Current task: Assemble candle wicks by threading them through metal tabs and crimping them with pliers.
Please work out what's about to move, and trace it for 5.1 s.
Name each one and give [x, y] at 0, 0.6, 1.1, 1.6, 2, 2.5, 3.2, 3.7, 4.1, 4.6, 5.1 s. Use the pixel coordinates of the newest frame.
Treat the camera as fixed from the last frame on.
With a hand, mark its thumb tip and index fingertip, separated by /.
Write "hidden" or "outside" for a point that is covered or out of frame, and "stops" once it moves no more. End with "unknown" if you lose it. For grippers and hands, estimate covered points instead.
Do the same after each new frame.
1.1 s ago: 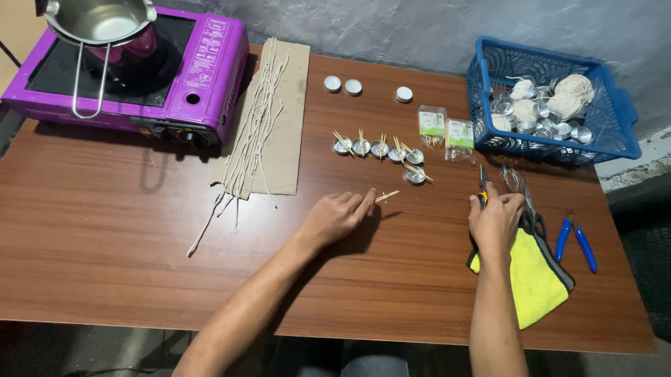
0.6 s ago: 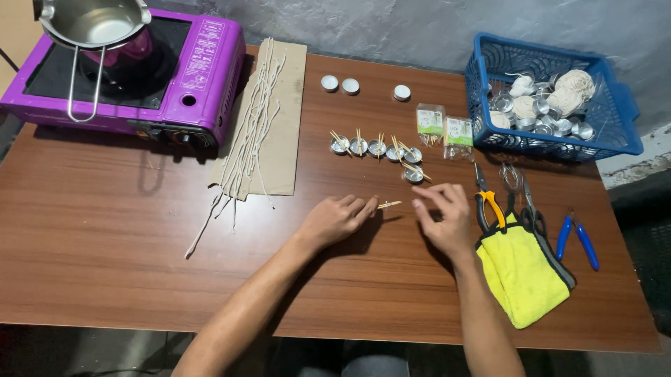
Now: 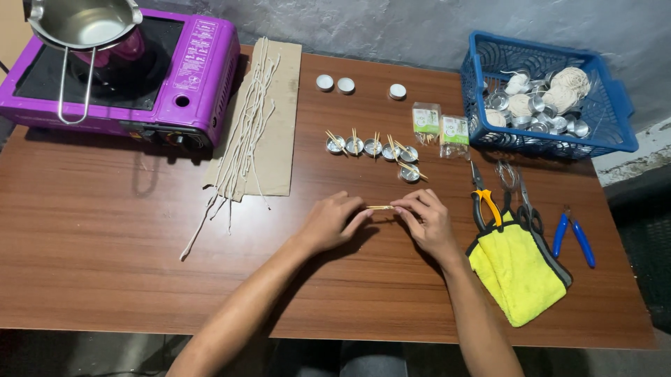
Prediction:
toothpick holder with wick: [380, 207] [379, 208] [363, 189] [366, 192] [367, 192] [366, 191] [360, 182] [375, 199] [389, 186] stops
aluminium tealight cup: hidden hidden hidden hidden hidden [529, 126] [398, 183] [390, 186] stops
left hand: [368, 215]/[362, 212] [363, 209]/[356, 214] [353, 195]/[344, 202] [354, 197]/[347, 203] [356, 198]/[348, 204] [355, 198]/[348, 204] [346, 188]/[341, 200] [358, 199]/[353, 208] stops
right hand: [397, 207]/[392, 206] [391, 208]/[388, 203] [484, 168]/[495, 161] [514, 123]/[528, 123] [515, 120]/[524, 122] [518, 119]/[525, 136] [403, 196]/[402, 194] [389, 200]/[387, 192] [402, 194]/[401, 191] stops

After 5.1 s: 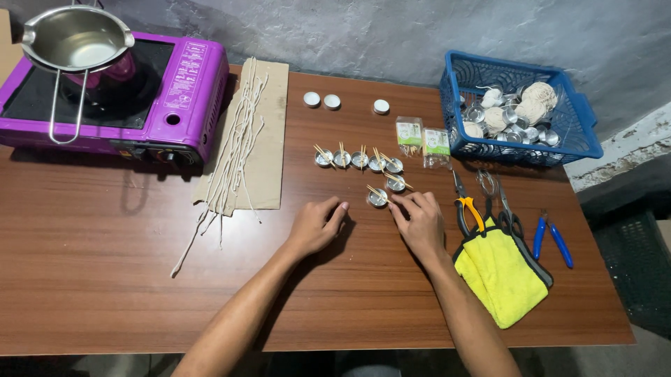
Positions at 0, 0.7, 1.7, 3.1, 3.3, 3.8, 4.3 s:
toothpick holder with wick: [379, 195] [378, 185] stops
aluminium tealight cup: [377, 198] [377, 188] stops
left hand: [346, 206]/[340, 217] [347, 205]/[339, 218] [348, 206]/[339, 217] [340, 200]/[338, 214] [333, 197]/[338, 209] [324, 192]/[331, 203] [324, 194]/[331, 204]
right hand: [391, 206]/[393, 200] [383, 199]/[382, 198] [400, 200]/[401, 199] [446, 190]/[448, 195] [476, 190]/[478, 197] [510, 217]/[516, 220] [505, 224]/[515, 220]

